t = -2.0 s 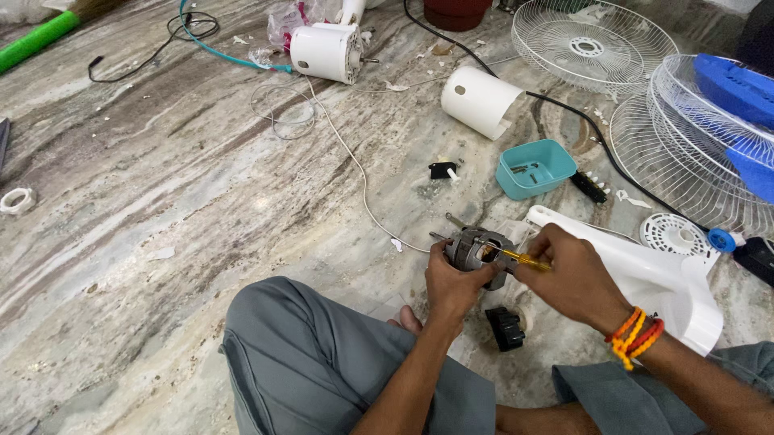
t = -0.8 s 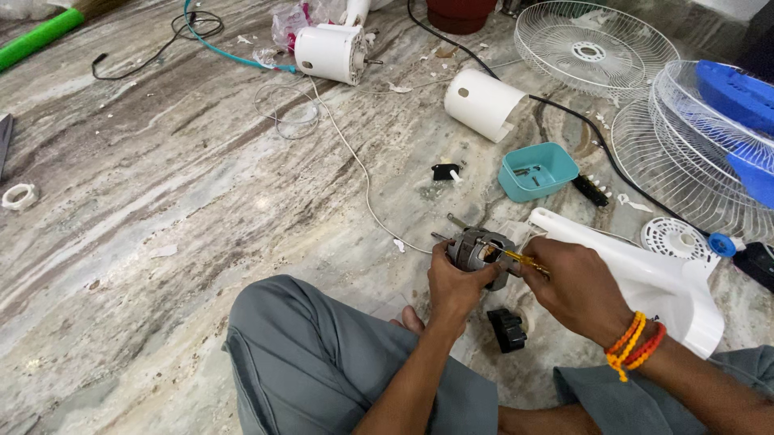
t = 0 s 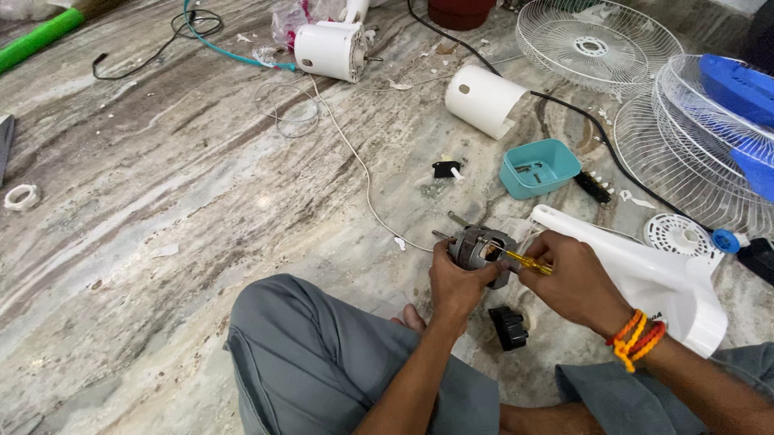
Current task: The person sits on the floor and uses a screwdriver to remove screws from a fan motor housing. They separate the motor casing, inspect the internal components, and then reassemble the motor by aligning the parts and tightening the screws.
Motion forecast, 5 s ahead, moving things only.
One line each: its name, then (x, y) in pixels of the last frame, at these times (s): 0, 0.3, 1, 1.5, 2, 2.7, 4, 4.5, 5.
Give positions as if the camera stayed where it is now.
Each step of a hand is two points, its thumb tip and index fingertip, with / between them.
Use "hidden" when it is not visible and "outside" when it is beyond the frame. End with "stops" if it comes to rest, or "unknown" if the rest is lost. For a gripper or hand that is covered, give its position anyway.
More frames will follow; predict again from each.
right hand: (516, 270)/(531, 263) (520, 270)/(534, 267) (517, 253)/(529, 269) (531, 270)/(540, 265) (519, 253)/(521, 276) (520, 267)/(534, 273) (520, 256)/(530, 271) (515, 272)/(535, 276) (516, 258)/(526, 274)

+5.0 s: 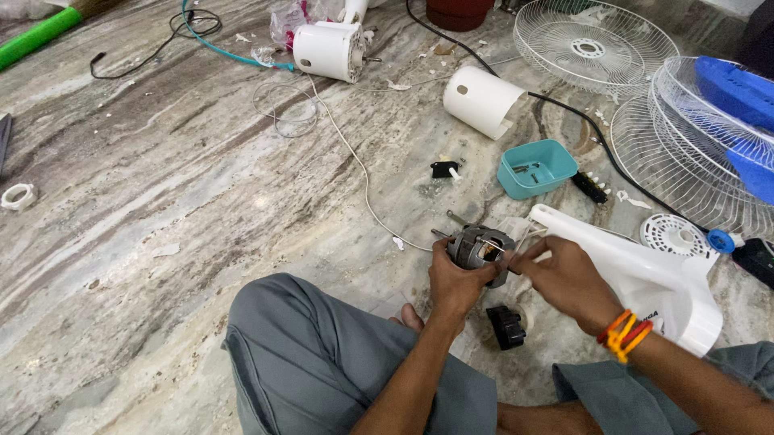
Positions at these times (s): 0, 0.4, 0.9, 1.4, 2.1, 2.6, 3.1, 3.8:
right hand: (515, 257)/(525, 273) (518, 271)/(536, 274) (526, 256)/(517, 275) (526, 275)/(529, 263) (529, 269)/(534, 263) (526, 271)/(542, 272) (528, 258)/(538, 262) (527, 266)/(521, 279)

